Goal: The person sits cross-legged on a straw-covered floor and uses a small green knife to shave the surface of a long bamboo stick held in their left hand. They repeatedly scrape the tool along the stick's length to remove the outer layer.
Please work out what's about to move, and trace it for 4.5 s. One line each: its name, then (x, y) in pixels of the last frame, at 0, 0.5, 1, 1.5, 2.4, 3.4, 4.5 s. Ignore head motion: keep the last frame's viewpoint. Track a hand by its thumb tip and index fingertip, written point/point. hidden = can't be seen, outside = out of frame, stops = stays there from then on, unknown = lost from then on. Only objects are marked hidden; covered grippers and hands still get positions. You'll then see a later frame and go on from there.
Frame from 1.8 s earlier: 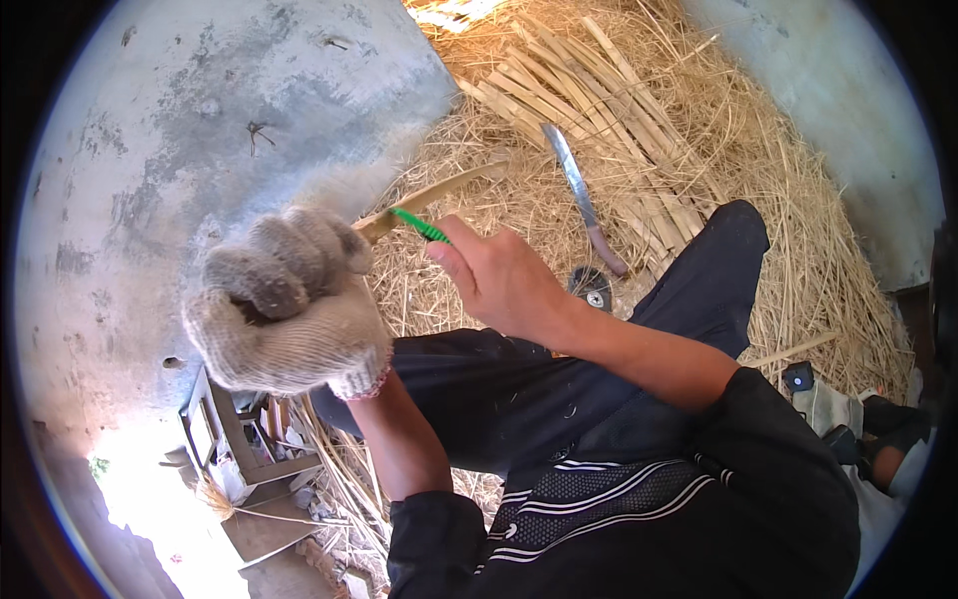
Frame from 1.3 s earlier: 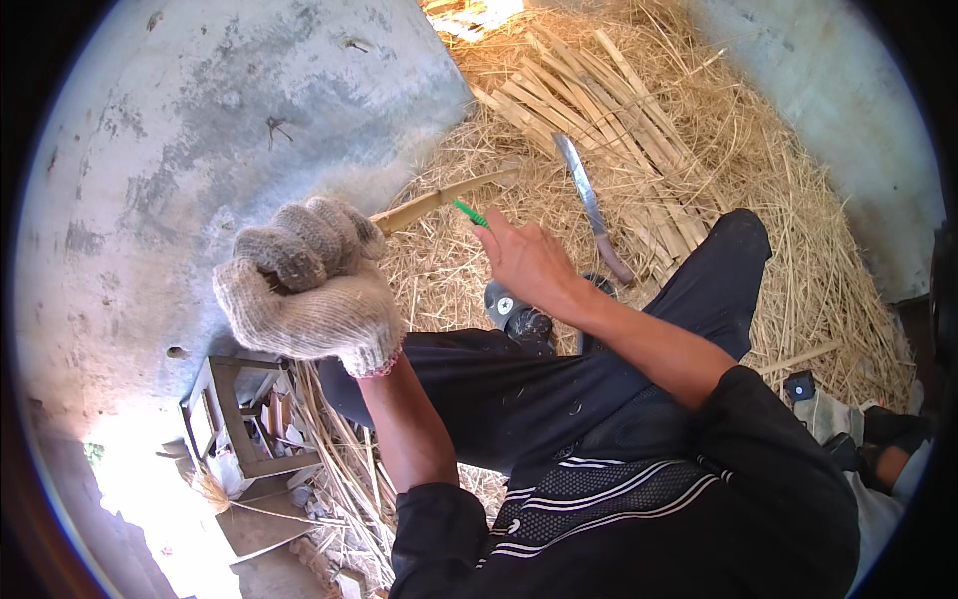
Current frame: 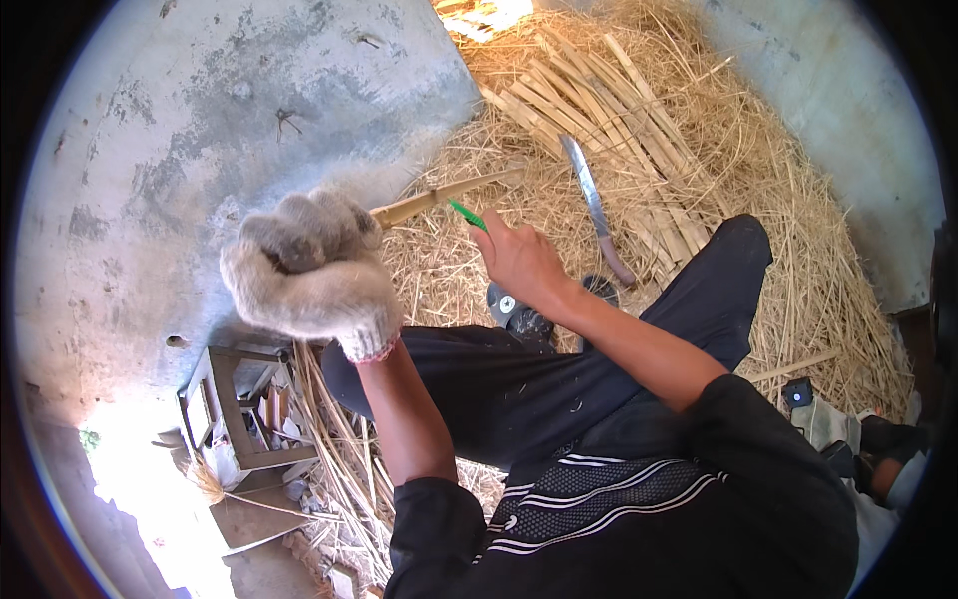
long bamboo stick: (434, 196) (441, 188) (501, 162) (480, 167) (464, 167) (479, 156) (491, 156)
small green-handled knife: (460, 208) (458, 205) (483, 189) (475, 196) (466, 198) (490, 196) (493, 184)
left hand: (238, 238)/(296, 278) (211, 237)/(272, 288) (282, 134)/(315, 205) (249, 154)/(286, 222) (236, 176)/(267, 235) (239, 155)/(278, 217) (241, 138)/(284, 197)
right hand: (471, 229)/(489, 229) (482, 236)/(491, 244) (491, 226)/(506, 231) (486, 221)/(501, 227) (477, 224)/(492, 230) (497, 216)/(510, 218) (501, 202)/(510, 205)

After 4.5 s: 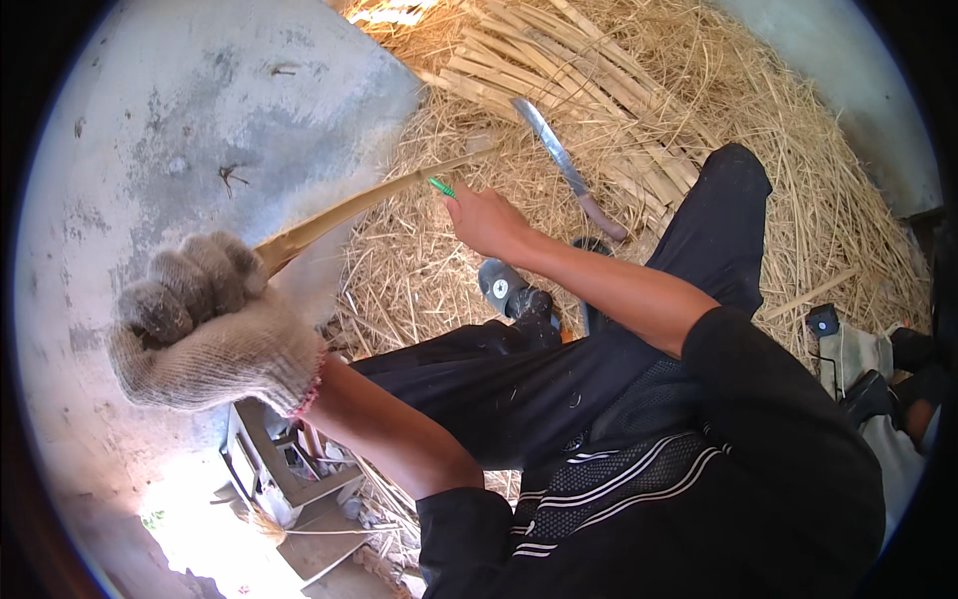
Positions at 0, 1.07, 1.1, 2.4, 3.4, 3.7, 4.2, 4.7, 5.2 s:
long bamboo stick: (367, 199) (346, 220) (346, 222) (335, 230) (355, 221) (366, 217) (362, 217) (343, 244) (340, 190)
small green-handled knife: (436, 183) (407, 203) (405, 204) (412, 206) (408, 187) (435, 191) (430, 195) (445, 196) (479, 151)
left hand: (126, 313)/(180, 346) (138, 335)/(176, 359) (140, 335)/(177, 359) (130, 336)/(169, 365) (139, 332)/(180, 374) (143, 333)/(187, 372) (148, 345)/(182, 377) (146, 360)/(181, 390) (122, 294)/(158, 331)
right hand: (448, 200)/(461, 198) (425, 230)/(440, 224) (420, 231)/(436, 225) (437, 218)/(449, 222) (423, 199)/(442, 210) (445, 204)/(458, 214) (432, 218)/(448, 227) (453, 214)/(467, 218) (483, 163)/(495, 180)

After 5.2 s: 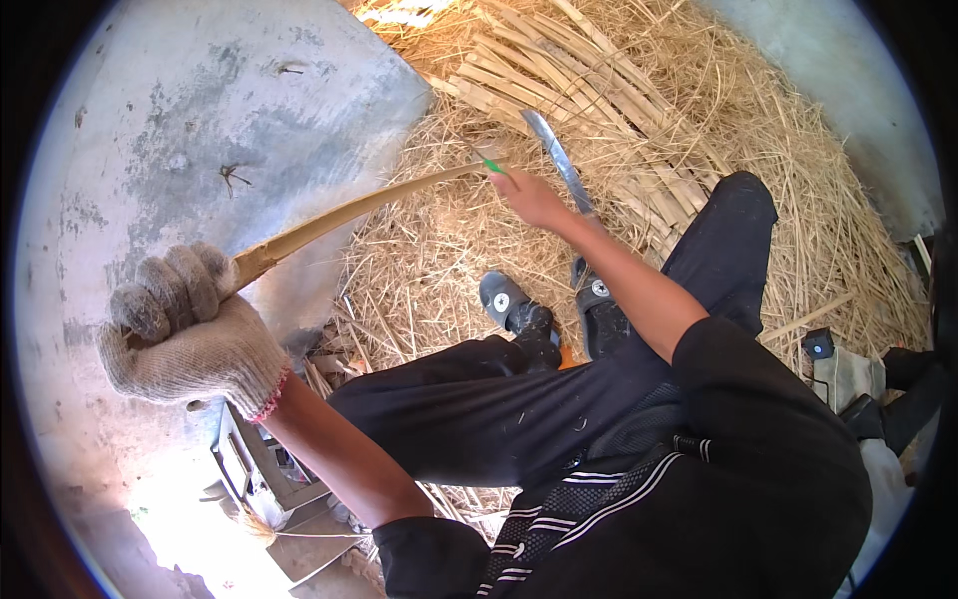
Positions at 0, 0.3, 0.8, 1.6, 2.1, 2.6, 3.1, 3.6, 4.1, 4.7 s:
long bamboo stick: (356, 208) (358, 197) (349, 182) (340, 205) (356, 187) (386, 150) (356, 194) (353, 216) (366, 202) (368, 207)
small green-handled knife: (489, 163) (448, 188) (462, 180) (485, 179) (439, 180) (554, 202) (384, 219) (407, 214) (466, 191) (449, 194)
left hand: (123, 309)/(162, 349) (110, 297)/(159, 330) (99, 267)/(149, 299) (113, 289)/(156, 318) (105, 270)/(149, 305) (91, 239)/(138, 263) (104, 302)/(148, 331) (117, 332)/(167, 362) (122, 316)/(164, 355) (119, 328)/(165, 359)
right hand: (493, 177)/(504, 193) (451, 195)/(461, 206) (458, 187)/(474, 195) (483, 195)/(494, 195) (445, 192)/(459, 201) (555, 219)/(559, 216) (396, 233)/(410, 229) (416, 230)/(432, 228) (466, 207)/(474, 198) (461, 207)/(471, 206)

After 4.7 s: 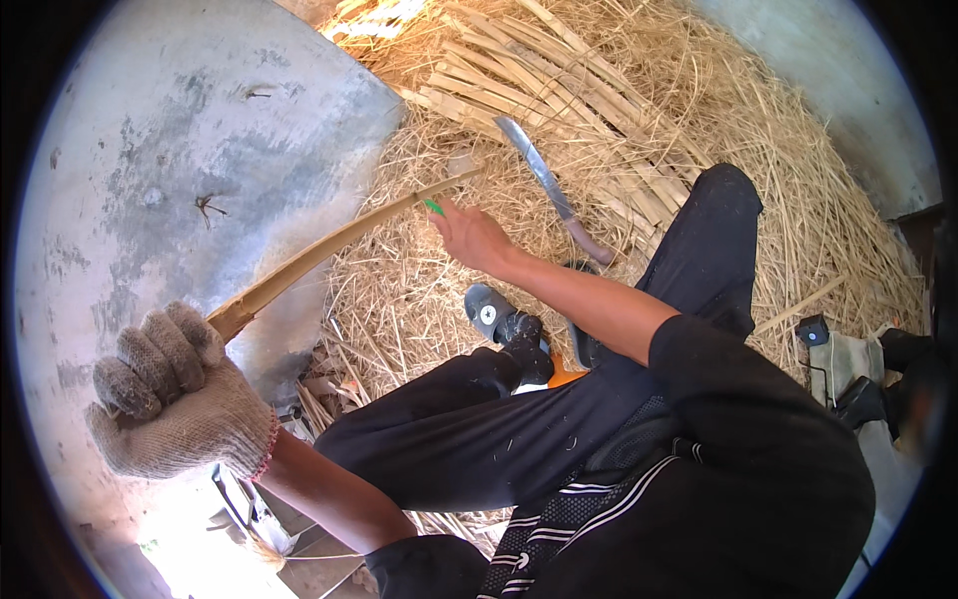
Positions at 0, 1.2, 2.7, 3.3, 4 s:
long bamboo stick: (341, 237) (413, 158) (325, 152) (289, 204) (326, 214)
small green-handled knife: (431, 205) (465, 185) (447, 177) (458, 183) (529, 192)
left hand: (103, 384)/(151, 413) (50, 231)/(111, 289) (61, 250)/(102, 295) (84, 315)/(117, 352) (59, 330)/(100, 373)
right hand: (444, 219)/(455, 216) (464, 196)/(474, 194) (452, 187)/(456, 181) (466, 194)/(475, 192) (529, 203)/(537, 198)

